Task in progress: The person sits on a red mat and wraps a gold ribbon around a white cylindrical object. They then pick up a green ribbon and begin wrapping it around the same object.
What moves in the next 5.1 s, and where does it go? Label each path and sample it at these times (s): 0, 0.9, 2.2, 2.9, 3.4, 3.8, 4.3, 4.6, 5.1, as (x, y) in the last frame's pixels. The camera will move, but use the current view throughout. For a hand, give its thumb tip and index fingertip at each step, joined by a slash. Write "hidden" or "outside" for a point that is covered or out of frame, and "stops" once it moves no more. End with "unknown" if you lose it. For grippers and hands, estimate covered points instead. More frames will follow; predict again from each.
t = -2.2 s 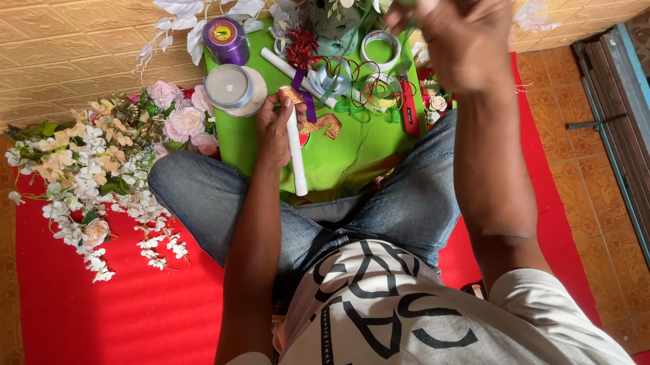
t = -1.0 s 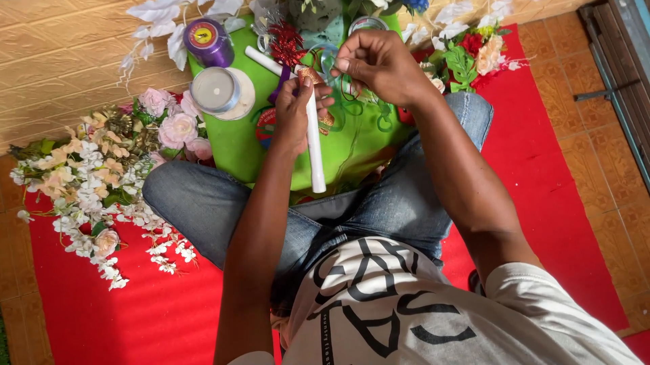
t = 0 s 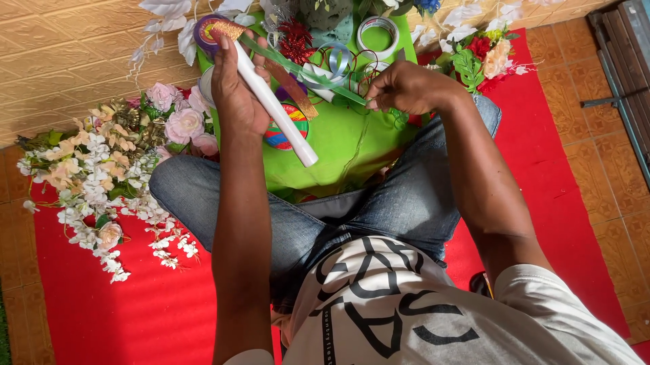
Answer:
white cylindrical tube: (269, 99) (260, 80) (286, 113) (284, 122) (286, 125) (289, 125) (291, 127) (303, 128) (306, 135)
gold glitter ribbon: (266, 63) (255, 41) (284, 52) (283, 67) (286, 70) (287, 71) (289, 75) (310, 79) (306, 84)
sheer green ribbon: (330, 86) (353, 109) stops
yellowish clear tape roll: (374, 77) (374, 77) (381, 46) (377, 36) (371, 39) (365, 45) (368, 47) (370, 48) (376, 45)
left hand: (224, 40)/(234, 34) (227, 3)/(226, 0) (284, 60)/(280, 58) (282, 73)/(279, 72) (285, 76)/(282, 75) (289, 75)/(287, 74) (295, 78)/(291, 78) (316, 83)/(311, 82) (320, 93)/(315, 92)
right hand: (376, 106)/(367, 105) (350, 143)/(346, 142) (378, 71)/(385, 72) (377, 51)/(376, 52) (390, 34)/(379, 35) (379, 31)/(366, 27) (384, 40)/(376, 37) (379, 41)/(388, 39) (396, 32)/(396, 35)

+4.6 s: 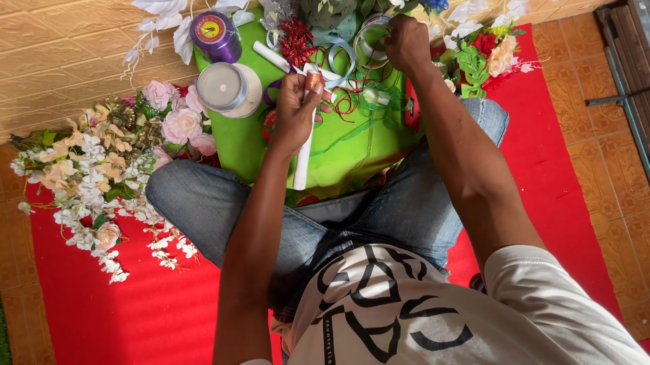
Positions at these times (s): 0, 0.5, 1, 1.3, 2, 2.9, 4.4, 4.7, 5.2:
white cylindrical tube: (306, 132) (308, 138) (305, 130) (308, 131) (308, 131) (314, 133) (313, 142) (317, 150) (357, 141)
gold glitter ribbon: (313, 81) (308, 85) (293, 82) (298, 84) (295, 85) (296, 85) (300, 92) (307, 98) (363, 133)
yellowish clear tape roll: (375, 46) (381, 44) (342, 61) (333, 76) (397, 39) (346, 93) (380, 32) stops
left hand: (319, 86)/(314, 83) (323, 95)/(318, 93) (295, 85)/(291, 83) (301, 86)/(296, 83) (298, 90)/(295, 86) (304, 90)/(298, 88) (319, 102)/(311, 100) (334, 114)/(325, 104) (359, 128)/(348, 114)
right hand: (384, 38)/(393, 36) (402, 29)/(402, 32) (349, 56)/(361, 46) (342, 76)/(351, 63) (414, 35)/(419, 40) (358, 85)/(364, 78) (402, 31)/(406, 36) (385, 57)/(385, 56) (279, 161)/(265, 147)

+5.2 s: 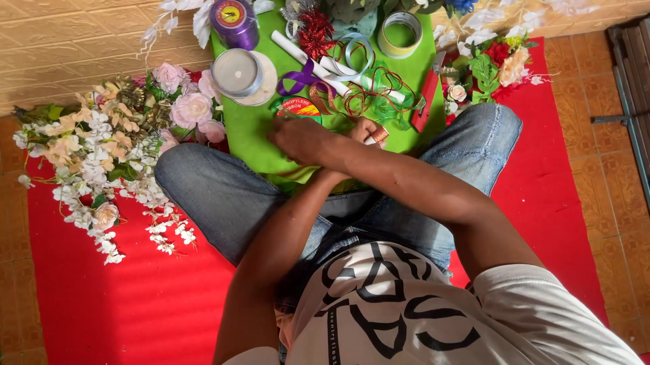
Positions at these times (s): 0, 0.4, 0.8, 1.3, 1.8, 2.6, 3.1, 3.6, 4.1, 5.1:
white cylindrical tube: (370, 142) (378, 138) (372, 138) (357, 133) (353, 134) (333, 106) (308, 129) (298, 131) stops
gold glitter ribbon: (377, 135) (383, 132) (324, 99) (323, 107) (330, 91) (348, 51) (320, 82) stops
sheer green ribbon: (386, 106) (386, 106) (386, 106) (386, 106) (386, 106) (377, 120) (371, 128) (345, 140) stops
green ribbon spool with multicolored label: (298, 117) (293, 121) (281, 126) (259, 134) (263, 129) stops
left hand: (373, 130)/(363, 115) (376, 136)/(364, 121) (383, 138)/(371, 124) (369, 128)/(359, 120) (365, 131)/(361, 121) (351, 63)/(347, 48) (306, 82)/(305, 80) (295, 84)/(294, 84) (295, 84)/(295, 85) (305, 89)/(306, 83)
right hand: (290, 157)/(277, 141) (311, 147)/(298, 109) (296, 153)/(282, 116) (274, 155)/(262, 121) (318, 112)/(309, 101) (369, 70)/(366, 69) (359, 93)/(356, 91) (338, 138)/(334, 136) (339, 127)/(337, 127) (344, 127)/(340, 129)

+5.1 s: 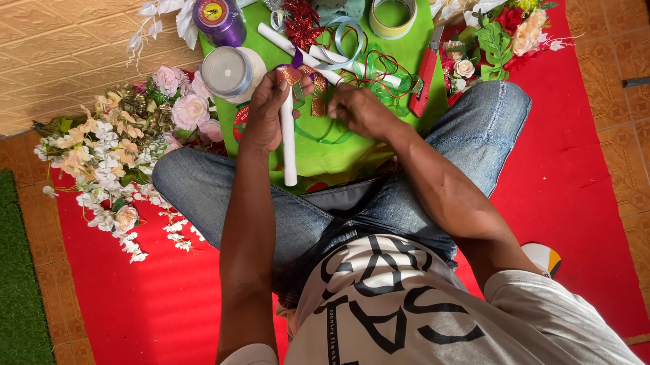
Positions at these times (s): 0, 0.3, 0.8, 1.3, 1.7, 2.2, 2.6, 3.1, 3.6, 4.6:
white cylindrical tube: (287, 128) (290, 128) (286, 127) (283, 131) (287, 121) (317, 131) (317, 131) (296, 113) (284, 94) (310, 117)
gold glitter ribbon: (303, 77) (306, 79) (304, 78) (306, 80) (303, 80) (320, 87) (320, 87) (310, 77) (306, 59) (306, 83)
sheer green ribbon: (333, 134) (329, 133) (347, 124) (364, 116) (360, 118) (354, 122) (350, 124) (354, 123) (357, 119) (350, 127)
left hand: (288, 81)/(290, 75) (293, 83)/(293, 76) (292, 83)/(292, 76) (288, 82)/(283, 83) (285, 77)/(279, 75) (338, 106)/(324, 96) (337, 104)/(321, 90) (298, 78)/(293, 70) (294, 55)/(286, 43) (325, 106)/(313, 95)
right hand: (337, 116)/(332, 118) (334, 131)/(324, 127) (345, 85)/(342, 88) (424, 22)/(424, 23) (377, 48)/(378, 51) (344, 78)/(350, 77) (335, 88)/(340, 86) (357, 62)/(363, 64) (375, 47)/(383, 51) (340, 83)/(339, 83)

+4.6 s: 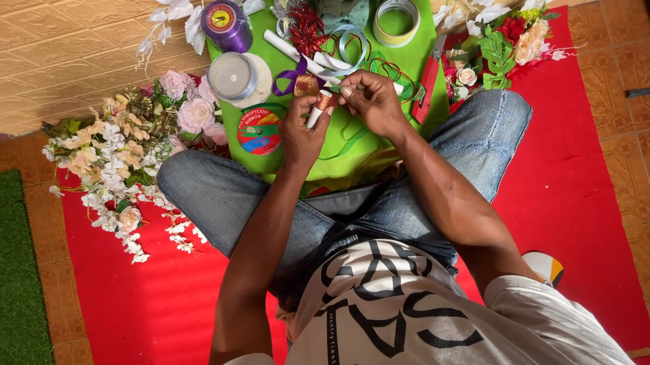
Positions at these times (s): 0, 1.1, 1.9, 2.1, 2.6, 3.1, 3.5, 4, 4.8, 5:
white cylindrical tube: (312, 122) (315, 133) (314, 131) (314, 132) (315, 132) (315, 132) (316, 134) stops
right hand: (342, 89)/(341, 89) (329, 104)/(331, 106) (329, 102)/(330, 104) (329, 102)/(332, 102) (329, 102)/(332, 103) (329, 102)/(333, 103) (329, 99)/(333, 101) (331, 99)/(334, 101) (331, 99)/(337, 102) (329, 97)/(340, 103)

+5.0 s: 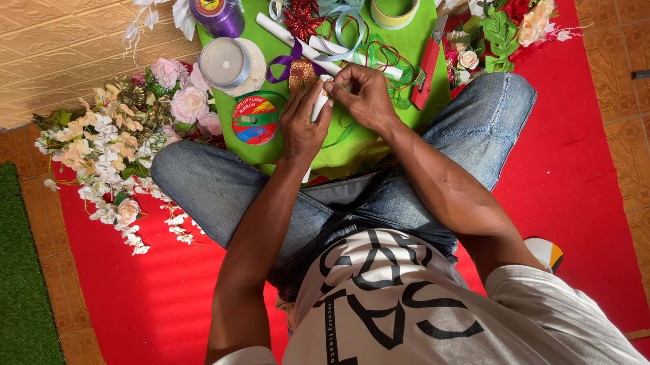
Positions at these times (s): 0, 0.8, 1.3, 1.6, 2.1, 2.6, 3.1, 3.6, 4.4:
gold glitter ribbon: (302, 74) (302, 70) (307, 74) (329, 87) (332, 88) (335, 91) (335, 88) (335, 89) (330, 86)
sheer green ribbon: (344, 124) (340, 97) (341, 105) (340, 111) (342, 113) (346, 119) (344, 112) (343, 111) (343, 106)
left hand: (329, 99)/(321, 81) (314, 96)/(301, 73) (323, 99)/(314, 79) (320, 98)/(318, 78) (318, 100)/(313, 70) (319, 101)/(319, 73) (326, 100)/(317, 79) (321, 101)/(319, 84) (320, 97)/(317, 79)
right hand: (326, 83)/(337, 90) (340, 67)/(338, 87) (331, 87)/(330, 83) (330, 84)/(334, 84) (331, 87)/(331, 79) stops

